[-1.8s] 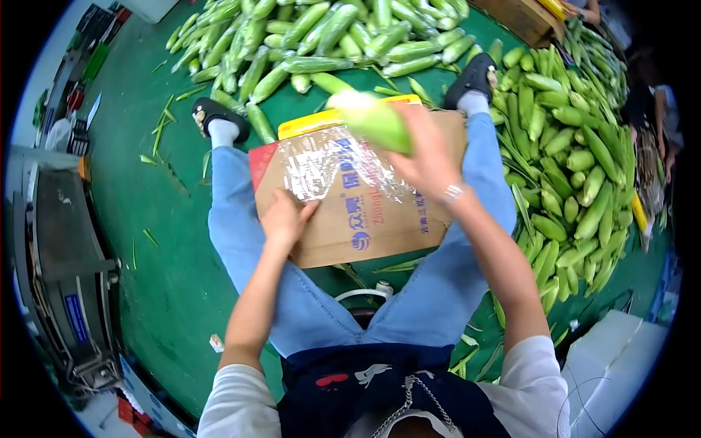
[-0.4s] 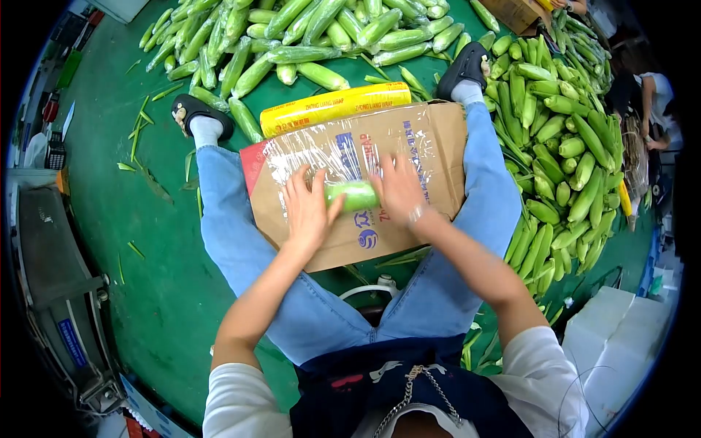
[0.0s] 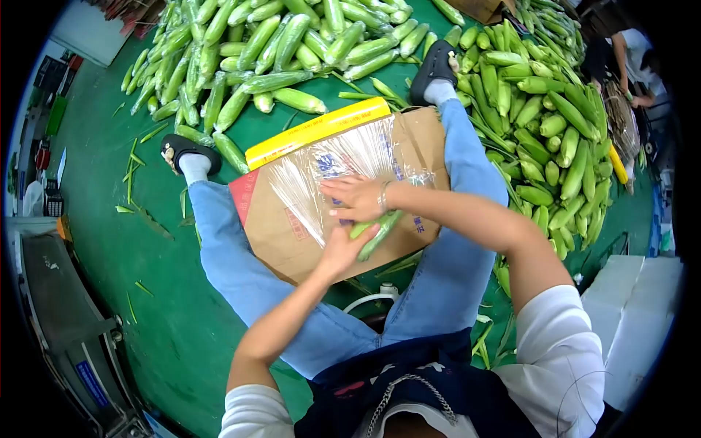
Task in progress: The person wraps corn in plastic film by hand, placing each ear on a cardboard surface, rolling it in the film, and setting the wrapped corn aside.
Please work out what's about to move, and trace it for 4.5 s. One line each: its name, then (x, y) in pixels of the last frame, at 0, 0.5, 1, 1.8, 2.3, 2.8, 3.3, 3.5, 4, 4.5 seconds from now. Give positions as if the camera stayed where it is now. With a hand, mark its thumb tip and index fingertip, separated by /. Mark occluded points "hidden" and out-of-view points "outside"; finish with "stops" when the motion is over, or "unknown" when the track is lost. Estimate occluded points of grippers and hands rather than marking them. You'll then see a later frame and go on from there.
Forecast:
green ear of corn: (375, 233) (403, 261) (393, 79) hidden hidden hidden hidden hidden hidden hidden
green ear of corn: hidden hidden hidden (527, 126) (349, 157) (342, 170) (347, 162) (360, 185) (342, 174) (376, 309)
clear plastic film: (334, 175) (343, 173) (343, 173) (322, 179) (319, 180) (328, 159) (340, 150) (343, 155) (325, 160) (332, 165)
left hand: (378, 229)/(367, 226) (403, 278)/(384, 267) (394, 47)/(398, 58) (291, 224)/(268, 222) (290, 210)/(278, 218) (298, 172)/(301, 178) (334, 196)/(321, 158) (346, 216)/(334, 186) (340, 194)/(322, 165) (377, 305)/(363, 321)
right hand: (334, 215)/(324, 188) (440, 221)/(433, 223) (516, 171)/(510, 158) (558, 137)/(552, 135) (373, 132)/(373, 141) (360, 149)/(362, 161) (404, 169)/(402, 162) (410, 141)/(407, 135) (322, 146)/(327, 138) (335, 217)/(326, 181)

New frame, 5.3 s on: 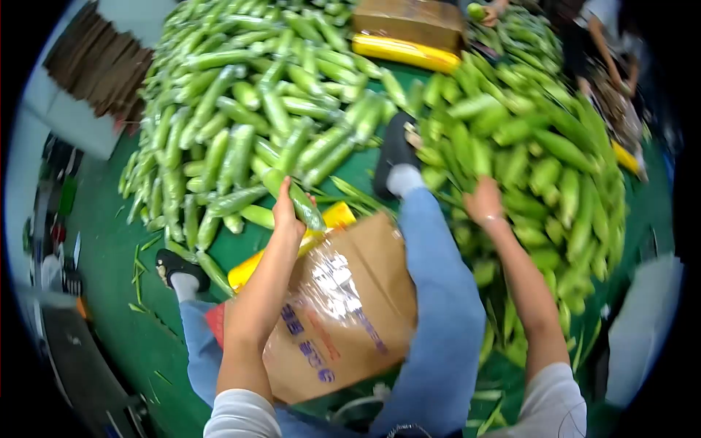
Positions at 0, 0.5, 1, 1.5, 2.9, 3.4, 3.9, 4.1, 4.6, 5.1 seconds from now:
green ear of corn: (481, 162) (476, 172) (308, 352) (255, 303) (283, 325) (363, 407) (387, 415) (306, 398) (256, 81) hidden
green ear of corn: hidden hidden hidden hidden hidden hidden hidden hidden (455, 153) (338, 303)
clear plastic film: (323, 285) (323, 285) (323, 285) (290, 295) (285, 294) (285, 318) (318, 285) (318, 285) (318, 285) (278, 315)
left hand: (284, 178)/(296, 185) (268, 224)/(265, 211) (342, 390)/(309, 356) (260, 346)/(260, 357) (289, 339)/(268, 319) (352, 402)/(369, 418) outside/(355, 427) (366, 435)/(313, 385) (254, 109)/(258, 103) (270, 360)/(249, 359)
right hand: (465, 196)/(478, 180) (488, 199)/(501, 176) (306, 402)/(312, 347) (272, 310)/(245, 290) (271, 316)/(269, 307) (303, 352)/(290, 323) (446, 360)/(433, 365) (354, 331)/(334, 330) (460, 188)/(474, 174) (381, 328)/(368, 293)

